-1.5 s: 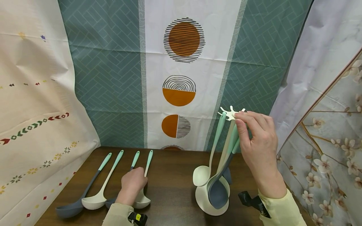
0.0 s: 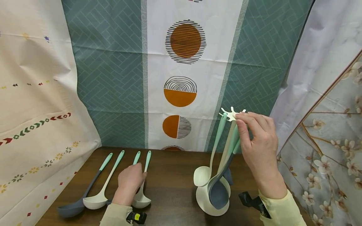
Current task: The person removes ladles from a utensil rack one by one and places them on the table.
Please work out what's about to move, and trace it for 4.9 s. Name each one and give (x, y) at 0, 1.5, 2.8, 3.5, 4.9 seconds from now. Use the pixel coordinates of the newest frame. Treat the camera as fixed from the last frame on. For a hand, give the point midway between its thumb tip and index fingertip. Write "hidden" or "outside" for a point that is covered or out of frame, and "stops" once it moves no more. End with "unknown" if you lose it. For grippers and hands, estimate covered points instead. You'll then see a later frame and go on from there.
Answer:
left hand: (142, 174) (174, 159) (207, 158) (211, 161) (211, 166)

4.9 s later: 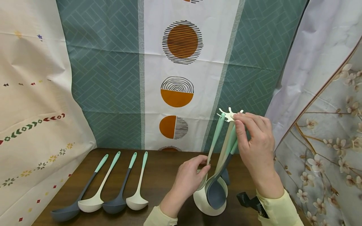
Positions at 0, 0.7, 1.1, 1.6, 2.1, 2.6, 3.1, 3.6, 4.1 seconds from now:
white ladle with mint handle: (210, 155) (209, 155) (208, 155) (207, 155) (207, 155) (205, 155) (202, 153) (200, 153) (199, 153)
left hand: (209, 166) (207, 166) (207, 166) (207, 165) (206, 165) (205, 164) (202, 162) (200, 162) (198, 162)

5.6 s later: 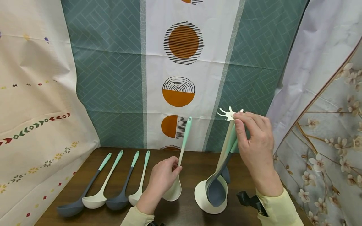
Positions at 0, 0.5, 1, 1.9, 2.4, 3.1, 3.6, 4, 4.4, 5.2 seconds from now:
white ladle with mint handle: (180, 161) (179, 164) (177, 166) (171, 172) (168, 175) (162, 177) (159, 179) (158, 179) (157, 180) (152, 178)
left hand: (179, 167) (176, 170) (173, 172) (166, 177) (163, 180) (158, 181) (155, 182) (154, 183) (154, 183) (160, 171)

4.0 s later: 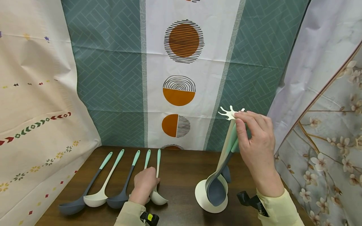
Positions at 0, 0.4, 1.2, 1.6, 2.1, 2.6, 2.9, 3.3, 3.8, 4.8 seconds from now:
white ladle with mint handle: (157, 179) (156, 179) (148, 178) stops
left hand: (155, 182) (155, 181) (160, 170) (165, 168) (171, 168) (183, 168) (197, 163) (207, 160) (213, 166) (218, 174)

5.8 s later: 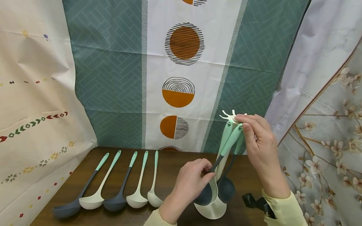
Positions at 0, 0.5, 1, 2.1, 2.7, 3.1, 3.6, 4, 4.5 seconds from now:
dark gray ladle with mint handle: (216, 164) (210, 160) (209, 160) (208, 159) (207, 159) (206, 157) (203, 156) (202, 155) (199, 154)
left hand: (212, 174) (207, 170) (206, 168) (205, 167) (204, 167) (204, 166) (202, 165) (201, 163) (198, 163)
right hand: (237, 121) (230, 121) (229, 119) (237, 118) stops

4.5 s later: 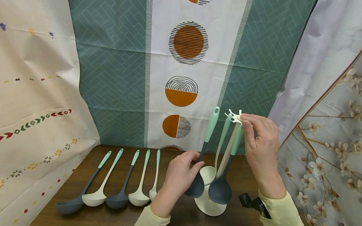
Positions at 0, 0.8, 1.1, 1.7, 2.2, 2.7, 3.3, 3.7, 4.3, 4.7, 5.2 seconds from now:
dark gray ladle with mint handle: (202, 154) (188, 157) (185, 159) (182, 163) (181, 166) (180, 171) (178, 173) (175, 175) (173, 179) stops
left hand: (201, 162) (187, 164) (184, 165) (181, 168) (179, 171) (178, 174) (175, 177) (173, 179) (172, 182) stops

